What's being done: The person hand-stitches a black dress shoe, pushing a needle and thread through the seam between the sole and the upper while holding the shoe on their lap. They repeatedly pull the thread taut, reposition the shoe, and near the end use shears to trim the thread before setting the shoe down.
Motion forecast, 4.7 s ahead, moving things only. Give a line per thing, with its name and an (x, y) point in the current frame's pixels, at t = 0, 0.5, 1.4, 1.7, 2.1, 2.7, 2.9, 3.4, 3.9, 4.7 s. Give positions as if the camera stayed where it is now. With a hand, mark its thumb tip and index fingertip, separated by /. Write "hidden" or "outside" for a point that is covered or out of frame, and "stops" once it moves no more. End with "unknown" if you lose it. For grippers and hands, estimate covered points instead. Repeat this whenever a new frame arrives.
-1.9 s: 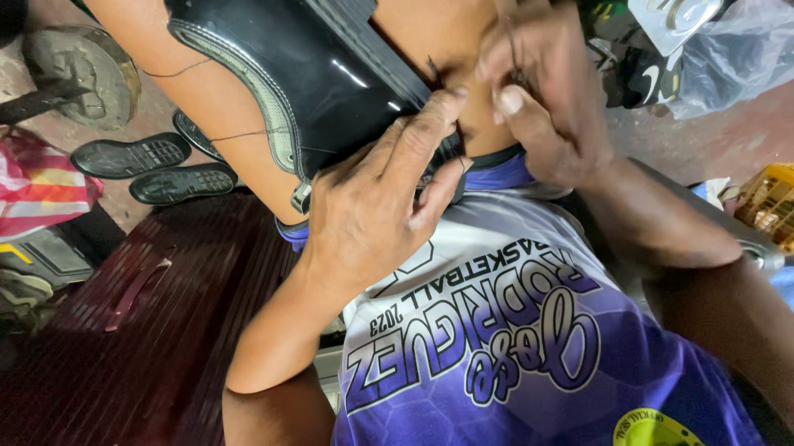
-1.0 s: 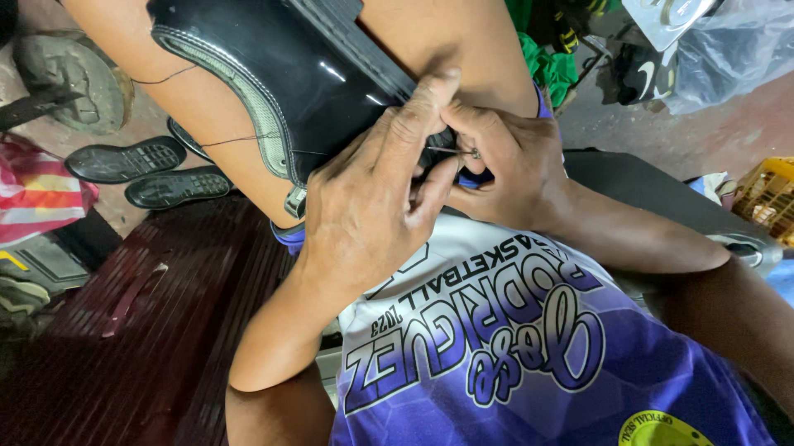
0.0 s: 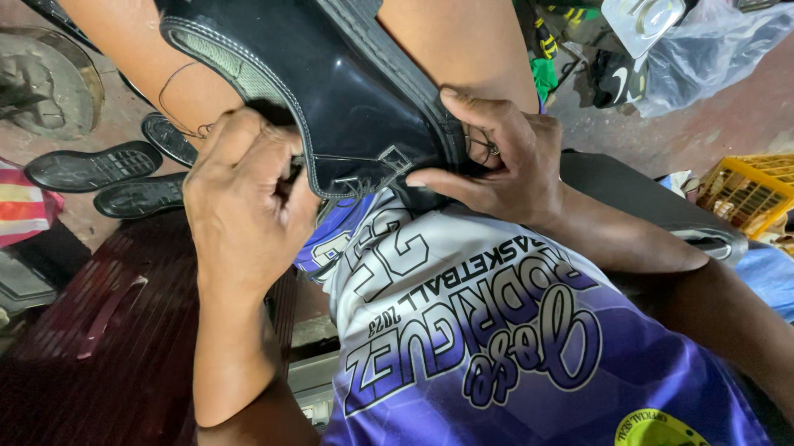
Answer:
glossy black dress shoe: (341, 93) (337, 101) (326, 92) (320, 95) (341, 96) (340, 99) (341, 96) (329, 87) (324, 84) (244, 4)
stitching awl: (491, 149) (486, 150) (519, 141) (511, 123) (499, 95) (507, 121) (493, 141) hidden hidden hidden
black stitching thread: (174, 99) (246, 180) (223, 98) (218, 104) (224, 98) (227, 99) (232, 100) (236, 103) (217, 123) hidden
left hand: (302, 162)/(275, 177) (166, 179)/(149, 225) (340, 149)/(330, 130) (336, 153)/(328, 131) (341, 151)/(342, 139) (338, 167)/(339, 138) (340, 162)/(326, 165) (332, 176)/(286, 187) (332, 163)/(328, 127) (273, 99)/(244, 53)
right hand: (417, 180)/(450, 98) (413, 175)/(453, 105) (485, 185)/(487, 66) (463, 156)/(468, 120) (460, 108)/(480, 106) (482, 126)/(497, 120) (450, 144)/(470, 139) (442, 144)/(452, 141) unknown

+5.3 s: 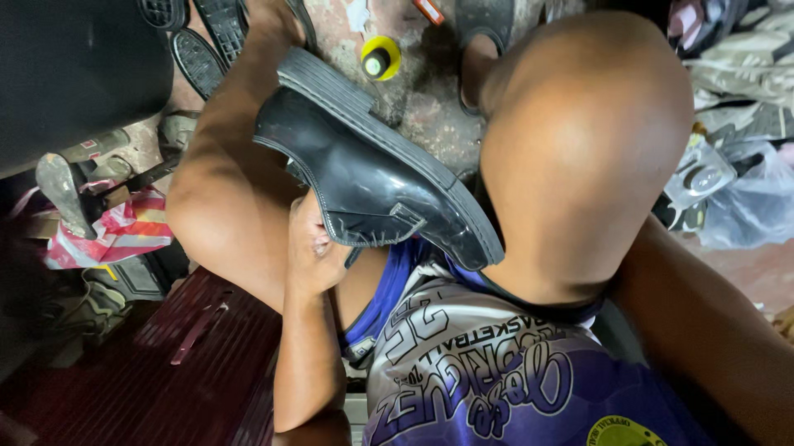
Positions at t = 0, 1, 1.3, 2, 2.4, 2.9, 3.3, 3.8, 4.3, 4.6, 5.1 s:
glossy black dress shoe: (370, 167) (212, 251) (424, 301) (413, 358) (427, 364) (425, 375) (416, 365) (381, 337) (386, 239) (354, 221) (333, 237)
large metal shears: hidden hidden (660, 173) (672, 444) (579, 365) (481, 351) (491, 327) (502, 284) (483, 351) (407, 193) (355, 197)
black stitching thread: hidden hidden (307, 353) (365, 379) (384, 376) (372, 368) (371, 363) hidden hidden hidden hidden
left hand: (370, 220)/(360, 192) (283, 316)/(255, 270) (416, 348)/(411, 331) (399, 366)/(353, 386) (389, 367)/(385, 378) (380, 364)/(367, 371) (369, 360)/(366, 377) (344, 316)/(321, 317) (320, 238)/(329, 214) (314, 236)/(318, 210) (264, 336)/(218, 333)
right hand: (530, 126)/(529, 123) (553, 127)/(556, 105) (671, 210)/(656, 192) outside outside/(633, 436) (534, 403)/(552, 400) (543, 384)/(577, 387) (573, 392)/(581, 358) (453, 410)/(443, 276) (385, 238)/(390, 198) (344, 216)/(345, 207)

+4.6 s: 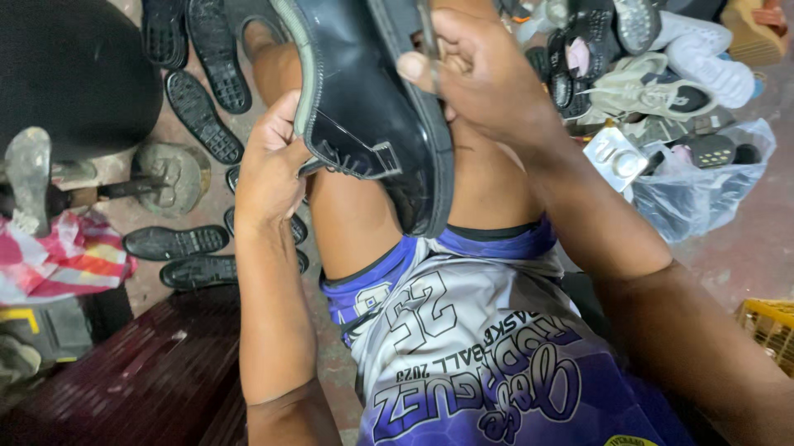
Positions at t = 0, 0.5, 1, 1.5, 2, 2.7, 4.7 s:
glossy black dress shoe: (372, 93) (351, 113) (333, 103) (357, 91) (363, 98) (400, 98) (273, 65)
large metal shears: (428, 31) (379, 60) (512, 95) (509, 184) (491, 165) (563, 122) hidden
left hand: (327, 130)/(333, 101) (286, 183)/(246, 150) (396, 153)/(377, 154) (407, 126)/(402, 125) (425, 132)/(419, 126) (401, 109)/(340, 85) (221, 46)/(181, 16)
right hand: (410, 73)/(407, 60) (365, 83)/(366, 75) (492, 145)/(515, 133) (531, 225)/(562, 211) (529, 214)/(557, 203) (553, 149)/(557, 161) (502, 103)/(514, 89)

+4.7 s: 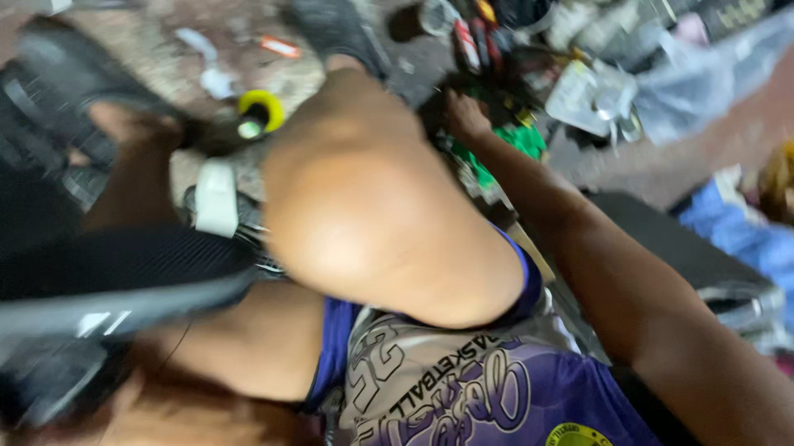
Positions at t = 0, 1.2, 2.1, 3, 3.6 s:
glossy black dress shoe: (112, 304) (212, 338) (300, 301) (308, 286) (455, 183)
stitching awl: hidden hidden (383, 299) (475, 239) (528, 204)
left hand: (35, 378)/outside (266, 363)/(262, 345) (318, 320)/(316, 307) (344, 317)/(336, 303) (188, 350)/(166, 356)
right hand: (419, 99)/(429, 70) (428, 295)/(384, 310) (412, 310)/(375, 303) (394, 290)/(395, 292) (505, 208)/(509, 210)

